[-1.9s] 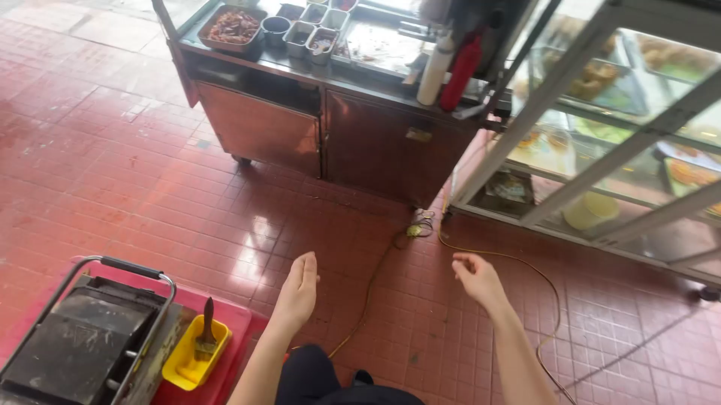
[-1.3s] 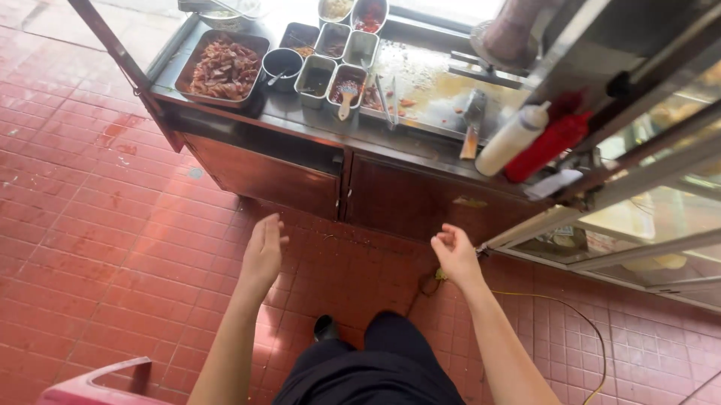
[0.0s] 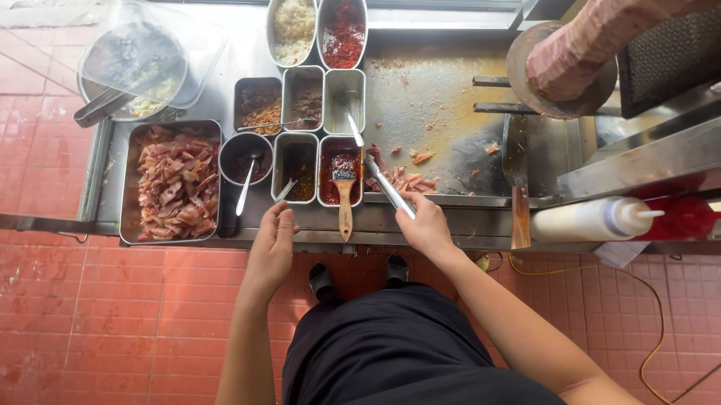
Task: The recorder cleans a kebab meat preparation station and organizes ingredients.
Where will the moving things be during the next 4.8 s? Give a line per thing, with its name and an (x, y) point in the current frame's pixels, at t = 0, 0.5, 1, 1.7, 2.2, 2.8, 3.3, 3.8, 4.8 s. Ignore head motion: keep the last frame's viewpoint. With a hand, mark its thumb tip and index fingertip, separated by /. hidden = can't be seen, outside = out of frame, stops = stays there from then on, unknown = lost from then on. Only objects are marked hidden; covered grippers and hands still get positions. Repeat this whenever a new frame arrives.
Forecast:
metal tongs: (390, 188) (411, 157) (383, 173) (334, 174) (97, 242) (383, 171) (418, 185) (435, 189) (389, 183)
bunch of sliced kebab meat: (410, 181) (410, 181) (410, 181) (410, 181) (410, 181) (410, 181) (410, 181) (410, 181) (376, 166)
left hand: (288, 214)/(287, 203) (283, 206)/(280, 195) (267, 221)/(265, 212) (224, 230)/(226, 221) (155, 271)/(161, 262) (207, 215)/(209, 205) (245, 224)/(243, 214) (258, 225)/(256, 215) (264, 243)/(259, 232)
right hand: (401, 208)/(405, 192) (429, 184)/(435, 163) (409, 200)/(413, 178) (394, 194)/(400, 173) (192, 240)/(192, 213) (442, 193)/(449, 174) (463, 202)/(459, 186) (478, 187)/(479, 191) (439, 188)/(435, 184)

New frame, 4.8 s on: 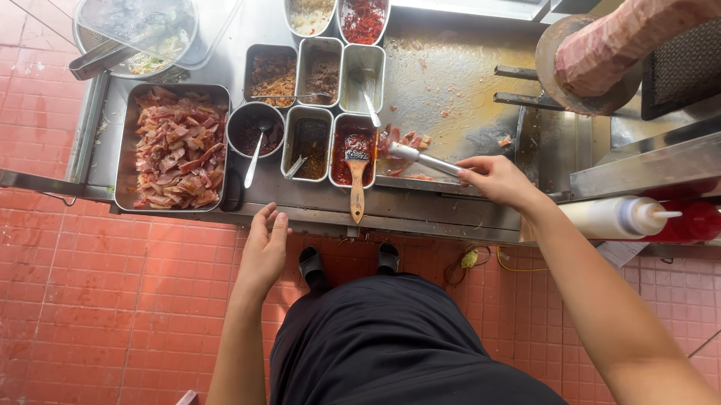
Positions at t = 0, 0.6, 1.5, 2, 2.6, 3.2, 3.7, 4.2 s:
metal tongs: (426, 161) (443, 158) (433, 174) (441, 158) (190, 172) (193, 157) (439, 148) (433, 144)
wooden-handled sauce brush: (357, 183) (356, 178) (323, 171) (324, 180) hidden hidden (327, 182) (327, 182)
bunch of sliced kebab meat: (397, 146) (416, 137) (411, 150) (418, 131) (129, 165) (127, 155) hidden hidden
left hand: (282, 215)/(273, 204) (353, 229)/(350, 192) (323, 176)/(319, 172) (333, 197)/(302, 177) (250, 257)/(226, 242) (254, 250)/(234, 231) (300, 218)/(279, 197) (307, 227)/(278, 207)
right hand: (461, 174)/(456, 169) (471, 178)/(470, 172) (460, 193)/(459, 188) (465, 183)/(462, 176) (223, 183)/(224, 162) (240, 185)/(238, 154) (458, 168)/(468, 152) (453, 162)/(452, 146)

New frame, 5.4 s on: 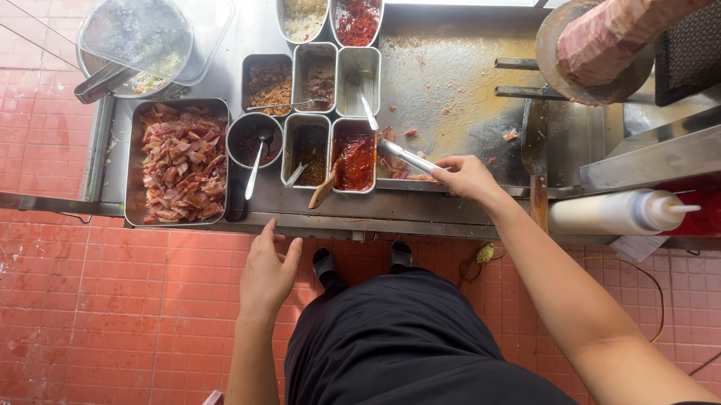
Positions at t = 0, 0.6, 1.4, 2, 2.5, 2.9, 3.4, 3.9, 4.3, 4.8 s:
metal tongs: (411, 159) (420, 131) (176, 190) (489, 172) (509, 167) (461, 151) (434, 163) (429, 165) (413, 158) (449, 160)
left hand: (299, 239)/(270, 220) (288, 230)/(263, 209) (241, 265)/(218, 244) (278, 210)/(268, 187) (301, 207)/(288, 185) (294, 214)/(278, 191) (287, 226)/(269, 205) (294, 233)/(273, 210) (294, 237)/(273, 214) (296, 238)/(276, 215)
right hand: (433, 173)/(431, 169) (449, 159)/(449, 150) (213, 205)/(207, 178) (482, 199)/(504, 185) (502, 192)/(518, 179) (466, 181)/(475, 160) (448, 192)/(453, 166) (444, 190)/(444, 169) (430, 181)/(430, 159) (463, 187)/(463, 166)

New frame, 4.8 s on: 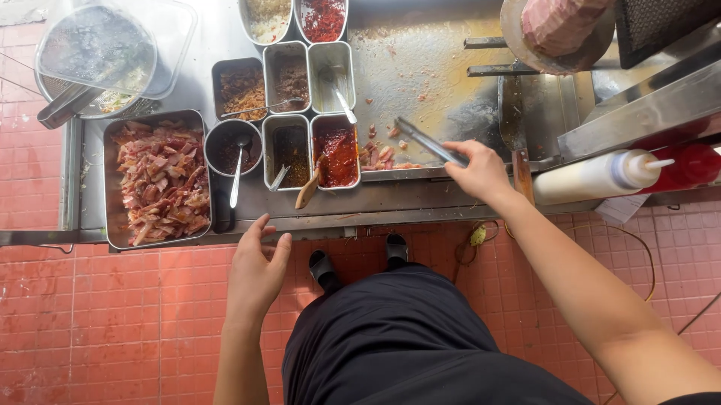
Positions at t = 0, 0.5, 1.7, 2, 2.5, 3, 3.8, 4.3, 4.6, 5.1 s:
metal tongs: (431, 143) (511, 140) (453, 151) (431, 160) (399, 164) (419, 138) (159, 207) (380, 128) (420, 153) (396, 156)
left hand: (287, 236)/(265, 216) (291, 234)/(267, 214) (298, 229)/(276, 209) (300, 239)/(277, 221) (300, 241)/(277, 223) (291, 238)/(270, 218) (216, 279)/(197, 264) (259, 227)/(240, 208) (286, 222)/(265, 203) (296, 229)/(273, 214)
right hand: (448, 167)/(446, 147) (531, 143)/(526, 128) (483, 152)/(479, 142) (458, 159)/(454, 162) (423, 172)/(418, 169) (444, 156)/(440, 148) (202, 223)/(194, 195) (410, 157)/(408, 144) (437, 172)/(441, 163) (412, 179)/(415, 162)

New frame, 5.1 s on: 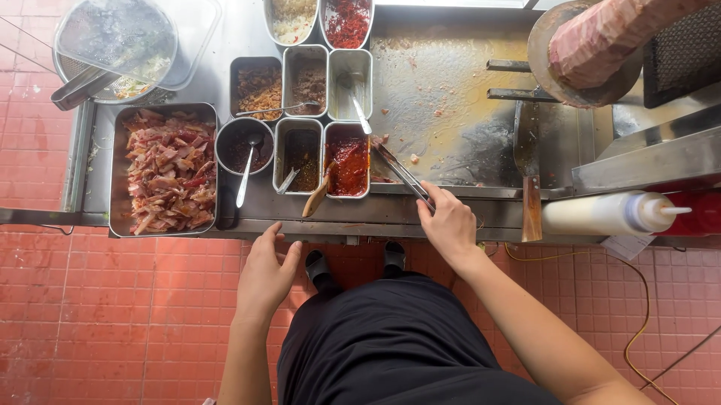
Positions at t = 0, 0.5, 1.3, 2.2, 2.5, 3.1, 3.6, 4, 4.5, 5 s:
metal tongs: (406, 177) (421, 165) (164, 218) (406, 169) (417, 169) (426, 176) (421, 162) (175, 181) (182, 226) (150, 223)
left hand: (299, 243)/(276, 224) (291, 244)/(269, 224) (225, 280)/(204, 260) (301, 246)/(283, 224) (312, 250)/(294, 228) (313, 260)/(292, 238) (307, 265)/(284, 242) (270, 285)/(245, 262) (236, 302)/(214, 282) (254, 291)/(241, 274)
right hand: (420, 201)/(424, 183) (435, 194)/(444, 175) (195, 239)/(194, 207) (419, 195)/(431, 174) (431, 193)/(437, 175) (446, 199)/(447, 177) (440, 192)/(444, 171) (217, 211)/(214, 175) (224, 261)/(221, 228) (211, 271)/(211, 222)

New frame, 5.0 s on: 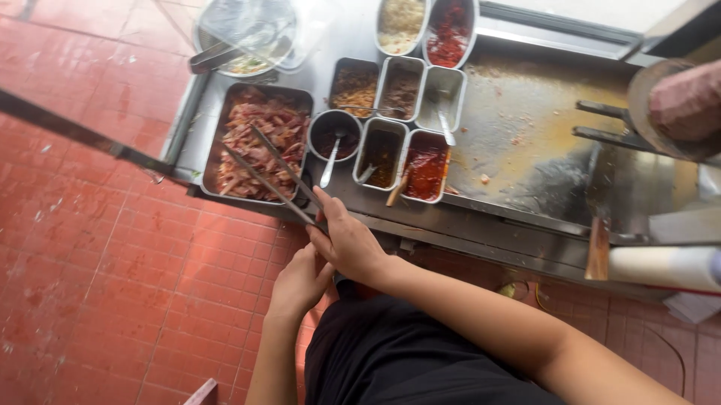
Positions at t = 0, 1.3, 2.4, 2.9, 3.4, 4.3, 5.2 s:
metal tongs: (275, 177) (518, 194) (472, 152) (328, 167) (536, 188) (530, 184) (522, 152)
left hand: (337, 262)/(323, 245) (416, 247)/(393, 224) (406, 241)/(386, 219) (349, 250)/(330, 228) (376, 236)/(359, 212) (386, 254)/(365, 234) (383, 250)/(362, 234)
right hand: (314, 231)/(322, 188) (544, 212)/(536, 194) (507, 182)/(500, 158) (357, 196)/(353, 167) (560, 210)/(564, 191) (564, 192)/(547, 175) (557, 176)/(546, 158)

